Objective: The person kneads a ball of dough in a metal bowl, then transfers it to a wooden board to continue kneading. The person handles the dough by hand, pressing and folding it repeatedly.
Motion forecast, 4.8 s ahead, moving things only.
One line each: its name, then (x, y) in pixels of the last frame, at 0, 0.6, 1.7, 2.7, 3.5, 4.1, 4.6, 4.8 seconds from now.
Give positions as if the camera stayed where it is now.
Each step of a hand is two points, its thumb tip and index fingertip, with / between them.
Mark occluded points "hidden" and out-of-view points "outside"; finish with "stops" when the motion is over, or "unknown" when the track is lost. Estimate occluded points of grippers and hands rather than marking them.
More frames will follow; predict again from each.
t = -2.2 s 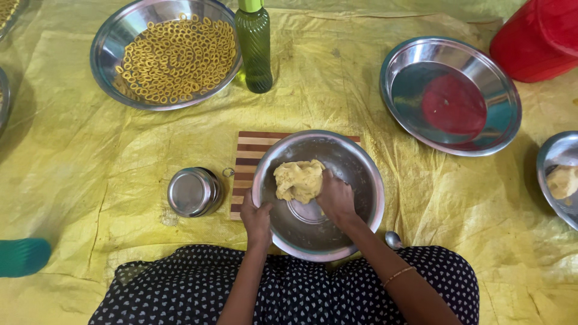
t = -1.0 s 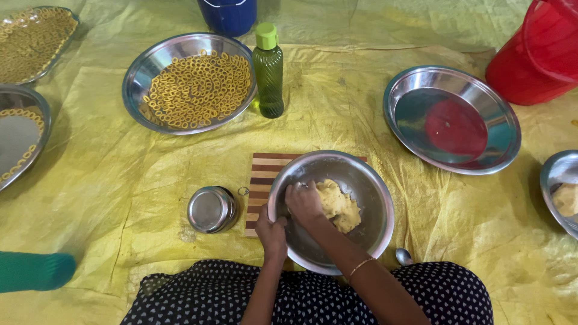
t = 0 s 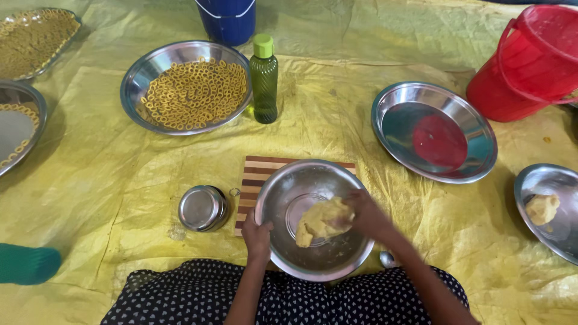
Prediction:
yellow dough lump: (325, 220) (322, 243) (315, 230) (306, 215) (328, 199) (318, 217) (317, 205) (318, 210)
steel mixing bowl: (315, 220) (319, 223) (319, 223) (330, 227) (325, 220) (325, 220) (325, 214) (327, 214)
left hand: (271, 224)/(267, 208) (272, 224)/(267, 207) (273, 227)/(269, 211) (283, 230)/(278, 212) (279, 224)/(270, 206) (280, 225)/(274, 207) stops
right hand: (339, 223)/(345, 201) (291, 239)/(300, 213) (311, 212)/(318, 215) (290, 228)/(314, 194) (316, 223)/(335, 197) (305, 244)/(293, 190) (305, 214)/(302, 198) (303, 216)/(302, 206)

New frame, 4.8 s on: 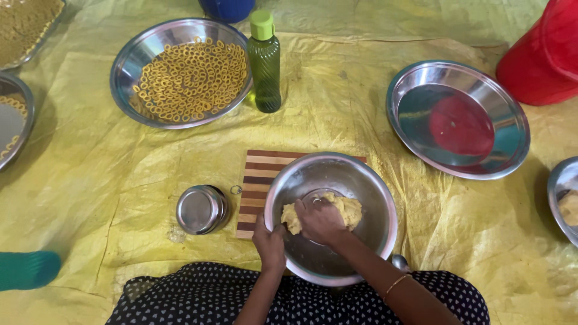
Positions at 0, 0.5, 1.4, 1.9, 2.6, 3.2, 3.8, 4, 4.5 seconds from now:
right hand: (305, 220)/(304, 209) (310, 238)/(316, 185) (317, 250)/(334, 189) (338, 232)/(343, 205) (330, 241)/(331, 189) (313, 222)/(313, 192) (322, 242)/(319, 187) (318, 229)/(325, 195) (330, 212)/(325, 191)

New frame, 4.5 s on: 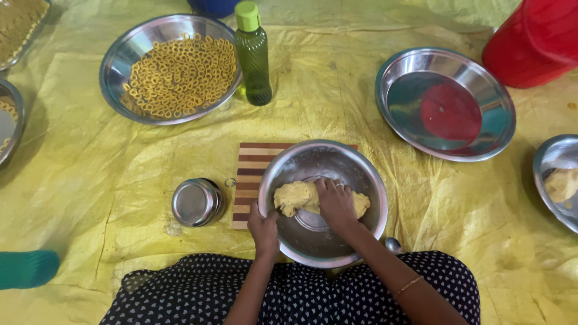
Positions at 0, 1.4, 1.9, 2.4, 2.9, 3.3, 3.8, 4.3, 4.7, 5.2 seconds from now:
yellow dough lump: (319, 199) (324, 202) (332, 200) (326, 200) (316, 187) (318, 194) (336, 206) (328, 203) (323, 191) (316, 187)
steel mixing bowl: (322, 203) (322, 211) (320, 212) (326, 212) (328, 211) (328, 212) (329, 214) (326, 213) (326, 210) (326, 205)
left hand: (276, 213)/(270, 199) (267, 209)/(268, 204) (268, 206)/(269, 206) (272, 207)/(274, 206) (275, 209)/(275, 211) (274, 208)/(274, 204) (276, 211)/(275, 212) (274, 211)/(272, 212) (274, 212)/(272, 210) (275, 208)/(273, 206)
right hand: (325, 200)/(320, 179) (291, 202)/(296, 178) (340, 191)/(353, 177) (322, 225)/(313, 192) (302, 217)/(291, 187) (299, 204)/(295, 191) (309, 246)/(323, 208) (319, 232)/(306, 185) (310, 211)/(313, 175) (305, 202)/(317, 176)

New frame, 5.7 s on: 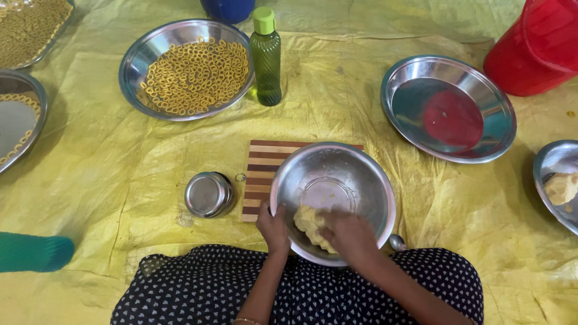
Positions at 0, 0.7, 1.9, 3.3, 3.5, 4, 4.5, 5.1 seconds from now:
yellow dough lump: (316, 227) (325, 206) (335, 196) (340, 195) stops
right hand: (317, 240)/(318, 216) (316, 194)/(331, 187) (353, 179)/(351, 177) (316, 197)/(308, 179) stops

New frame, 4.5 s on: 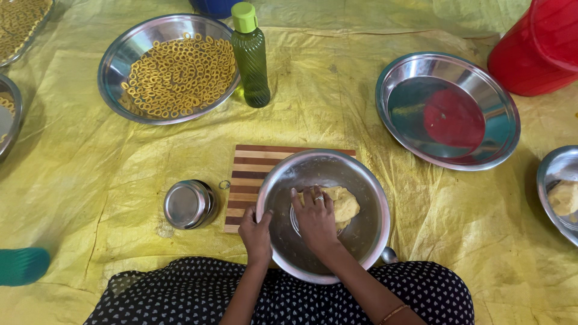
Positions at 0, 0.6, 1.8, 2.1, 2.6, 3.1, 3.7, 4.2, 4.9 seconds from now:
yellow dough lump: (331, 207) (331, 207) (317, 204) (316, 203) (315, 206) stops
right hand: (305, 210)/(295, 189) (302, 210)/(295, 188) (316, 233)/(321, 185) (313, 224)/(325, 192) (307, 217)/(325, 197) (313, 213)/(325, 199) (306, 213)/(325, 199) stops

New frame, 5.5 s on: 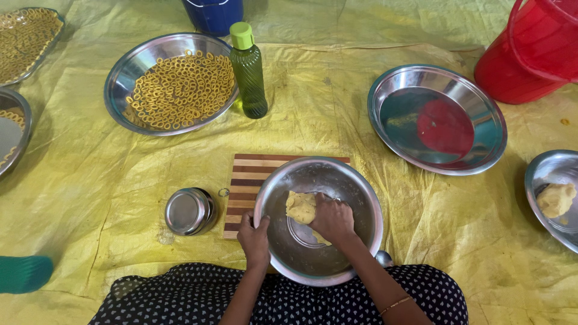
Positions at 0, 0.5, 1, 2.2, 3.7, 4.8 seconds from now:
yellow dough lump: (310, 211) (310, 211) (310, 211) (314, 202) (316, 205) (320, 228)
right hand: (301, 217)/(320, 202) (300, 217)/(320, 203) (299, 218)/(320, 205) (316, 228)/(313, 200) (306, 218)/(320, 190) (322, 238)/(309, 204)

